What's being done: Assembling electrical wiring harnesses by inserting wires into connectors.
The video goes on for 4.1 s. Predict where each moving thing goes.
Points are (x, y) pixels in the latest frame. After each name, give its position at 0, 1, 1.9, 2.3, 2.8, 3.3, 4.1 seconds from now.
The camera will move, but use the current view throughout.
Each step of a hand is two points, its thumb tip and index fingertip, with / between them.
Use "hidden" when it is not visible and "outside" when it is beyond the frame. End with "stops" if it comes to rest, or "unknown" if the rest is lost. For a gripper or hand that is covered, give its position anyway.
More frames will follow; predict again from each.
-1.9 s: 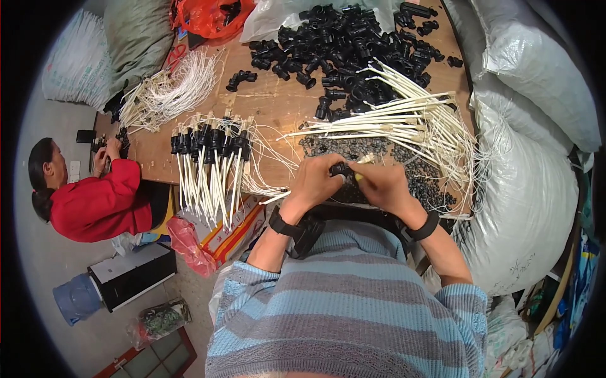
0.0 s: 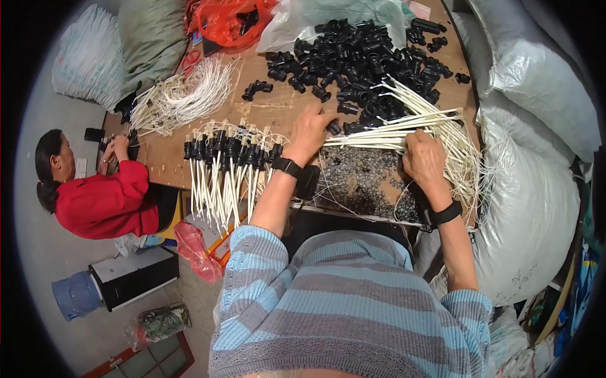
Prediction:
black plastic connector: (333, 128) (317, 145) (364, 180) (342, 161) (342, 172) (350, 188) (360, 186)
white stem with thin wire: hidden (360, 158) (343, 182) (356, 145) (359, 163) (343, 190) (338, 195)
left hand: (327, 125)/(339, 114) (310, 154)/(317, 139) (361, 188)/(371, 168) (351, 163)/(355, 162) (332, 180)/(345, 163) (345, 195)/(362, 176) (308, 146)/(309, 131)
right hand: (410, 150)/(411, 146) (390, 176)/(387, 167) (369, 187)/(364, 149) (355, 195)/(354, 182) (370, 177)/(365, 169) (362, 192)/(355, 181) (372, 181)/(369, 177)

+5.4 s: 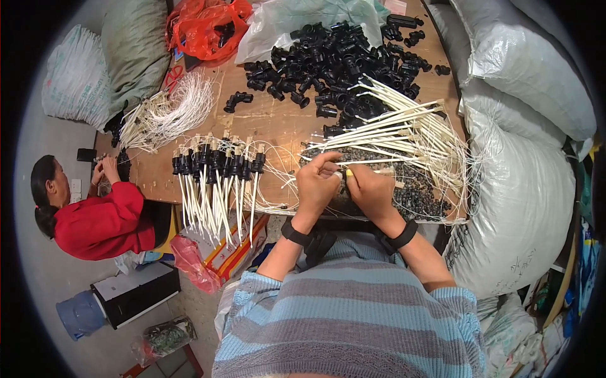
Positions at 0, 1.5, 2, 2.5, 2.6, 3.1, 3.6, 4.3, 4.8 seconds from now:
black plastic connector: (343, 176) (336, 175) (343, 181) (341, 186) (341, 189) (346, 193) (343, 185) (342, 189) (350, 183)
white stem with thin wire: (333, 171) (349, 161) (291, 199) (287, 197) (286, 198) (317, 207) (291, 204) (287, 210) (290, 205)
left hand: (335, 172)/(339, 162) (336, 182)/(342, 165) (329, 188)/(342, 170) (330, 182)/(339, 174) (333, 186)/(340, 182) (288, 177)/(287, 160) (336, 179)/(344, 154) (338, 188)/(344, 170) (343, 191)/(346, 178)
right hand: (351, 172)/(352, 174) (354, 188)/(350, 182) (356, 182)/(353, 178) (352, 188)/(347, 177) (349, 187)/(346, 178) (354, 186)/(354, 181) (345, 178)/(339, 179) (358, 177)/(353, 177) (355, 189)/(353, 175)

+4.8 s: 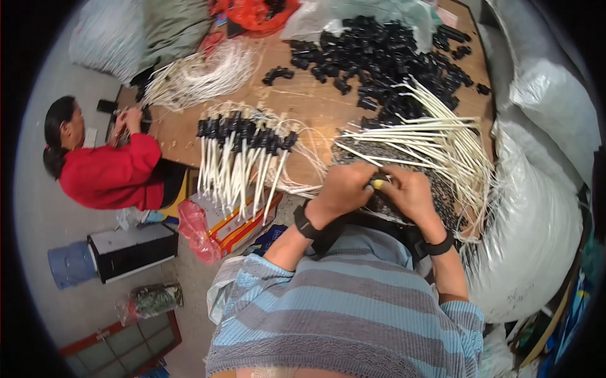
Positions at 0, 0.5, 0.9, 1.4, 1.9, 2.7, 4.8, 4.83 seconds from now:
black plastic connector: (377, 179) (329, 160) hidden hidden hidden hidden hidden hidden
white stem with thin wire: (312, 189) (348, 152) hidden hidden hidden hidden hidden hidden
black plastic connector: (367, 104) (367, 104) (367, 104) (353, 113) (339, 131) (383, 179) (361, 170) (362, 171)
white stem with thin wire: (369, 159) (369, 159) (369, 159) (392, 149) (389, 147) (398, 181) (309, 184) (309, 184)
left hand: (369, 185)/(374, 173) (323, 161)/(324, 153) (290, 146)/(284, 122) (341, 118)/(354, 103) (339, 140)/(342, 125) (374, 188)/(392, 174) (346, 177)/(362, 161) (347, 178)/(363, 162)
right hand: (380, 185)/(381, 171) (387, 164)/(387, 145) (360, 194)/(361, 178) (417, 170)/(419, 165) (406, 173)/(401, 162) (399, 179)/(398, 155) (379, 173)/(378, 171) (378, 173)/(377, 171)

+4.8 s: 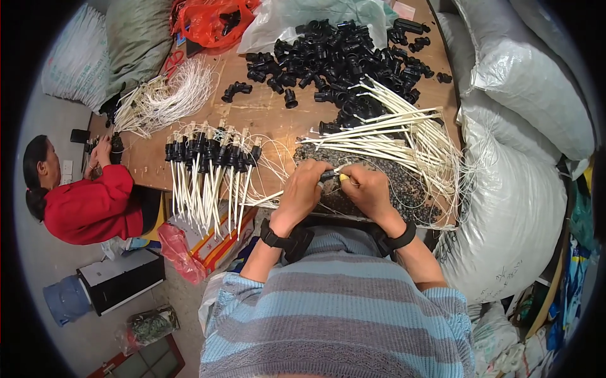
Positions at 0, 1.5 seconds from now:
black plastic connector: (327, 176) (338, 190)
white stem with thin wire: (275, 196) (312, 203)
left hand: (314, 184)/(328, 167) (282, 164)/(283, 150)

